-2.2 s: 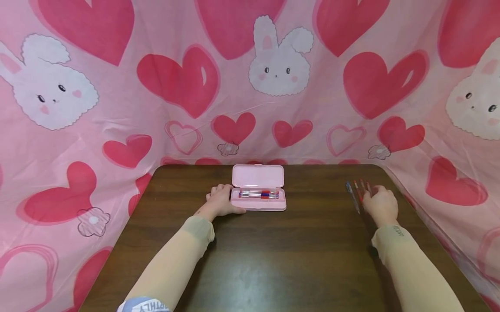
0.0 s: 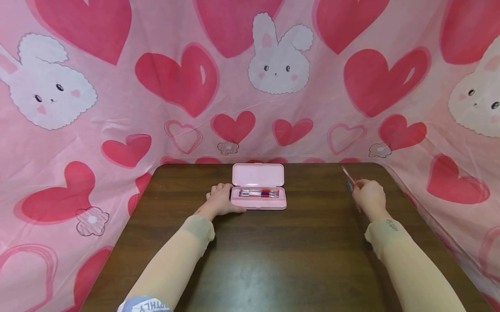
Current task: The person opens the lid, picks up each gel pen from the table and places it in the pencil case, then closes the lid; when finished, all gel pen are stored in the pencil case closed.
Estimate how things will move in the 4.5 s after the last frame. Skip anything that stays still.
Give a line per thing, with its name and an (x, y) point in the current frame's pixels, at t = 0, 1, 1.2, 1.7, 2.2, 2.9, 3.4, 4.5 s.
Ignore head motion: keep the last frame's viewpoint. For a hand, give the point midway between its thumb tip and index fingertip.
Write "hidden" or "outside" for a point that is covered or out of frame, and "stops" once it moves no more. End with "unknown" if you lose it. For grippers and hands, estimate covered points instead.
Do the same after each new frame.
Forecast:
red gel pen: (352, 180) (308, 175) (298, 175) (282, 176) (268, 181) (256, 188) (258, 194) (261, 195)
right hand: (359, 186) (315, 180) (305, 180) (290, 181) (276, 186) (264, 191) (262, 194) (319, 170)

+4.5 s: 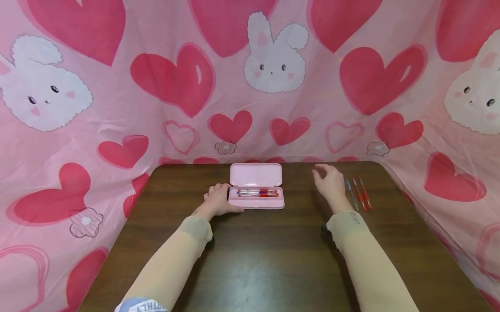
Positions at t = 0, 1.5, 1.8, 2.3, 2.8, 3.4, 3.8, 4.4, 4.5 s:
red gel pen: (365, 193) (365, 193) (365, 192) (366, 192) (369, 188) (356, 178) (338, 176) (303, 173) (299, 173)
right hand: (316, 169) (373, 195) (372, 199) (374, 203) (377, 197) (365, 188) (348, 185) (314, 181) (311, 181)

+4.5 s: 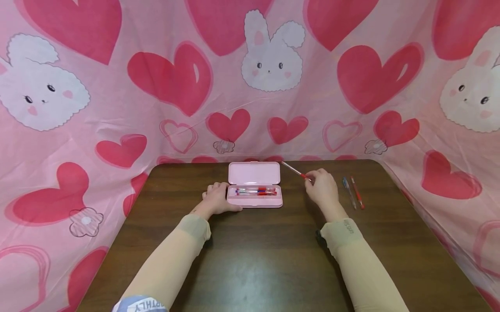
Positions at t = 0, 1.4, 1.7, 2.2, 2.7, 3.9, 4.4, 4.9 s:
red gel pen: (297, 172) (256, 187) (253, 187) (253, 190) stops
right hand: (308, 179) (262, 190) (260, 191) (260, 194) (262, 184) (319, 168) (346, 172) (364, 180)

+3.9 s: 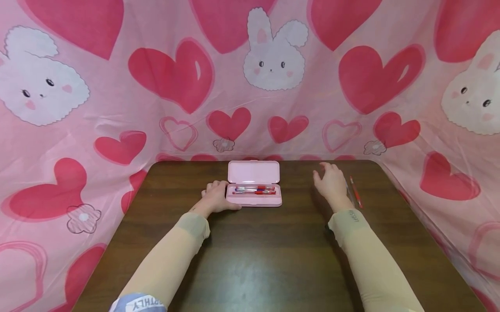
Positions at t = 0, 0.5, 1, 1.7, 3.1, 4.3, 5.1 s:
red gel pen: (355, 192) (355, 192) (355, 192) (357, 192) (344, 177) (272, 176) (250, 185)
right hand: (319, 168) (346, 172) (364, 181) (363, 196) (350, 185) (282, 180) (259, 190)

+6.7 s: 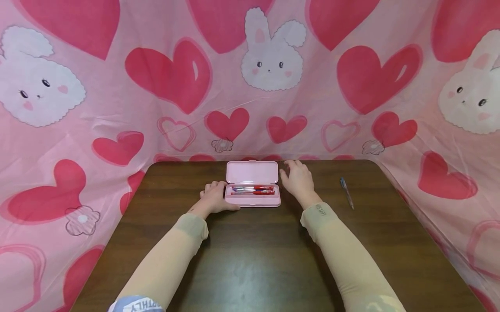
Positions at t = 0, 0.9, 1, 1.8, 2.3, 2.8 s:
blue-capped gel pen: (347, 193) (347, 193) (347, 193) (347, 193) (348, 193) (339, 183)
right hand: (284, 168) (331, 171) (335, 173) (349, 187) (347, 188) (336, 179)

